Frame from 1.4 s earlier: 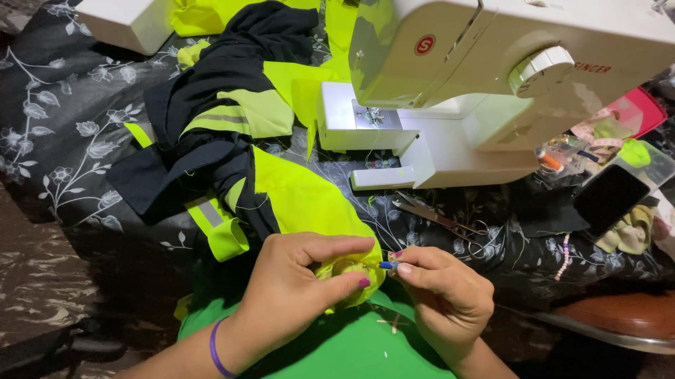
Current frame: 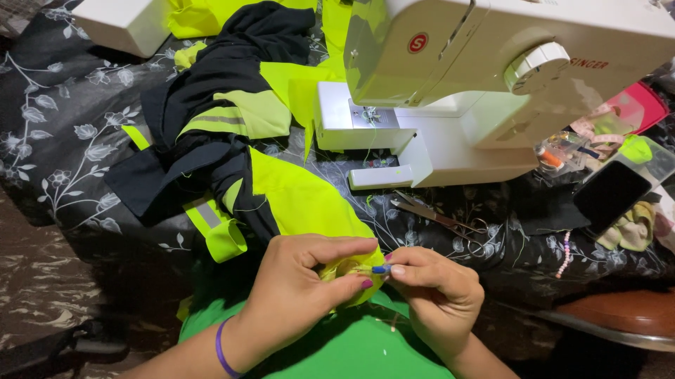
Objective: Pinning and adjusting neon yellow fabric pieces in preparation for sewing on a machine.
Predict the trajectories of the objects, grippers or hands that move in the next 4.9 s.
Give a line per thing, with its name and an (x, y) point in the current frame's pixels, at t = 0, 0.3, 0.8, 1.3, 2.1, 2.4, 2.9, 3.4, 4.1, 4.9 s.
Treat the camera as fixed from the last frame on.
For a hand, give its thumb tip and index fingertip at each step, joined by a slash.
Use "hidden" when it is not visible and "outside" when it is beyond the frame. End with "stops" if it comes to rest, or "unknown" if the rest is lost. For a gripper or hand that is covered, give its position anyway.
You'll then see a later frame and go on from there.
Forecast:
blue seam ripper: (382, 270) (387, 265) (386, 267) (389, 267) (391, 270) (390, 271) (386, 280) (398, 270) (397, 257) (367, 255)
left hand: (370, 279)/(374, 246) (367, 277)/(371, 245) (368, 280)/(375, 246) (371, 282)/(376, 242) (371, 284)/(381, 247) (373, 285)/(381, 248) (369, 289)/(383, 248) (370, 293)/(373, 232) (363, 283)/(357, 242) (342, 268)/(343, 241)
right hand: (388, 277)/(392, 278) (391, 279)/(398, 274) (394, 277)/(397, 275) (395, 279)/(400, 274) (398, 282)/(400, 279) (397, 281)/(401, 280) (391, 289)/(398, 288) (405, 279)/(411, 277) (364, 248)/(366, 262) (379, 252)/(369, 263)

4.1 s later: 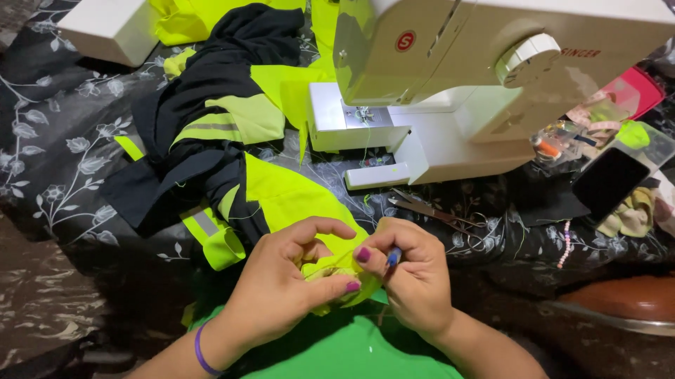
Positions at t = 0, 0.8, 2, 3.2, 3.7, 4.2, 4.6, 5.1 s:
blue seam ripper: (393, 257) (363, 257) (362, 262) (367, 259) (372, 259) (369, 264) (381, 269) (371, 266)
left hand: (361, 284)/(353, 243) (340, 270)/(339, 243) (354, 270)/(356, 245) (352, 272)/(353, 235) (352, 275)/(355, 235) (354, 279)/(359, 241) stops
right hand: (360, 250)/(363, 264) (374, 254)/(366, 264) (374, 263)/(361, 261) (374, 262)/(371, 251) (379, 260)/(377, 254) (376, 267)/(372, 264) (390, 271)/(381, 269) (376, 268)/(375, 266)

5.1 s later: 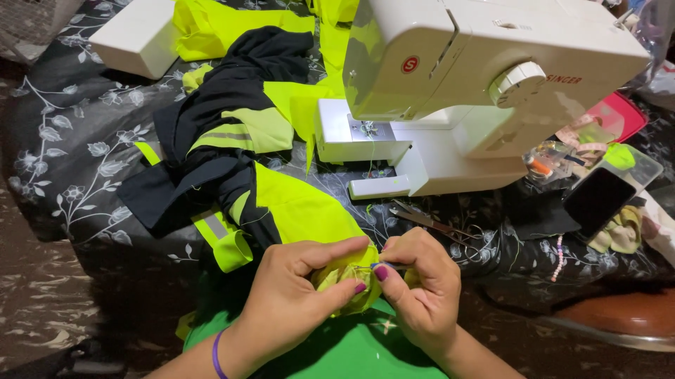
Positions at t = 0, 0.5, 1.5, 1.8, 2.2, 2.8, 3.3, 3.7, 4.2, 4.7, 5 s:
blue seam ripper: (376, 266) (375, 267) (378, 284) (376, 267) (373, 273) (376, 279) (363, 293) (359, 283) (380, 257) (406, 242) (412, 232)
left hand: (359, 283)/(367, 244) (359, 284)/(366, 245) (363, 283)/(370, 245) (361, 284)/(370, 246) (360, 287)/(370, 248) (367, 289)/(378, 253) (372, 296)/(382, 253) (365, 290)/(376, 251) (373, 293)/(369, 231) (327, 272)/(325, 226) (302, 244)/(309, 227)
right hand: (381, 267)/(380, 266) (380, 268)/(380, 265) (385, 287)/(379, 280) (383, 268)/(382, 267) (379, 274)/(377, 270) (383, 279)/(380, 281) (373, 290)/(367, 292) (367, 281)/(360, 284) (395, 262)/(374, 266) (362, 259)/(392, 260) (364, 245)/(396, 249)

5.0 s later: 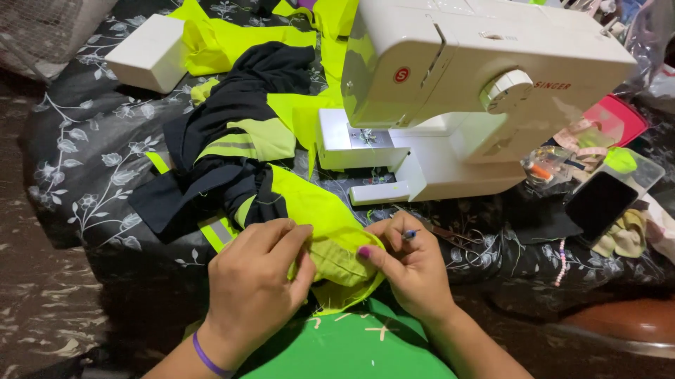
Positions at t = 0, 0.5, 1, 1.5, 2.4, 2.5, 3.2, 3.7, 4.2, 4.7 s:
blue seam ripper: (409, 235) (417, 246) (419, 236) (386, 232) (412, 286) (414, 280) (403, 207) (393, 222) (362, 261) (362, 261)
left hand: (303, 247)/(309, 231) (307, 249)/(311, 243) (327, 275)/(308, 247) (311, 244)/(310, 242) (310, 273)/(314, 275) (313, 272)/(316, 268) (331, 274)/(322, 257) (334, 269)/(335, 258) (338, 275)/(339, 254) (339, 276)/(340, 255)
right hand: (363, 248)/(394, 251) (371, 246)/(400, 261) (378, 234)/(404, 249) (334, 265)/(375, 252) (349, 276)/(387, 288) (354, 272)/(395, 278) (347, 246)/(385, 233) (367, 230)/(378, 242) (376, 253)/(378, 264) (372, 254)/(375, 266)

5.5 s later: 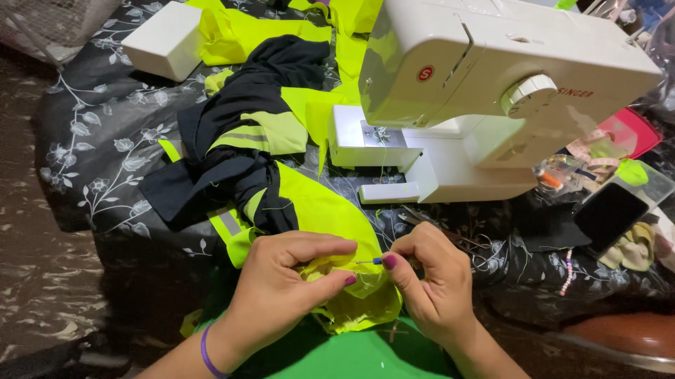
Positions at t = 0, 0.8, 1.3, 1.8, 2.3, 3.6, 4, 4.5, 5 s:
blue seam ripper: (378, 261) (378, 264) (378, 262) (373, 266) (411, 279) (379, 267) (382, 263) (381, 267) (376, 274)
left hand: (353, 275)/(354, 249) (355, 276)/(361, 251) (357, 277)/(363, 251) (363, 280)/(370, 255) (360, 279)/(368, 251) (363, 284)/(371, 251) (363, 285)/(369, 251) (364, 285)/(370, 253) (369, 291)/(381, 258)
right hand: (390, 255)/(391, 265) (390, 252)/(389, 269) (389, 256)/(391, 266) (384, 259)/(388, 269) (429, 268)/(413, 284) (390, 259)/(393, 269) (392, 256)/(397, 268) (392, 259)/(395, 271) (386, 263)/(382, 277)

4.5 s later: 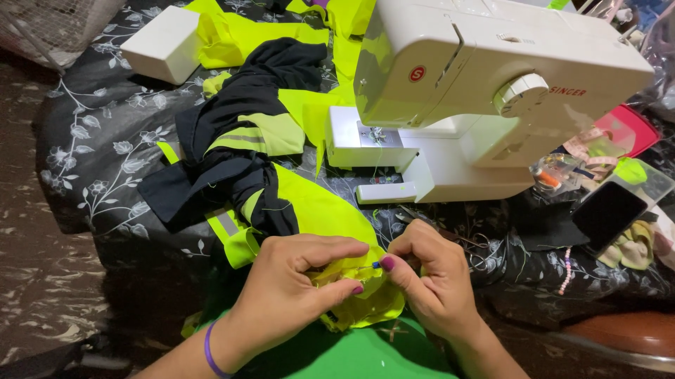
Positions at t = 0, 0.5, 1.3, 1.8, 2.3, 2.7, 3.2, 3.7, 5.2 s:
blue seam ripper: (377, 265) (371, 273) (437, 246) (433, 238) (376, 258) (366, 265) stops
left hand: (360, 284)/(366, 251) (364, 289)/(377, 256) (333, 267)/(335, 223) (323, 263)/(347, 269) (340, 276)/(346, 254) (340, 280)/(348, 259) (340, 281)/(349, 260) (341, 283)/(350, 260) (346, 289)/(355, 262)
right hand: (387, 257)/(391, 270) (382, 262)/(378, 276) (377, 261)/(412, 260) (371, 251)/(410, 254) (383, 260)/(386, 258) (373, 259)/(385, 263) (372, 256)/(386, 266) (372, 255)/(386, 267) (377, 253)/(385, 267)

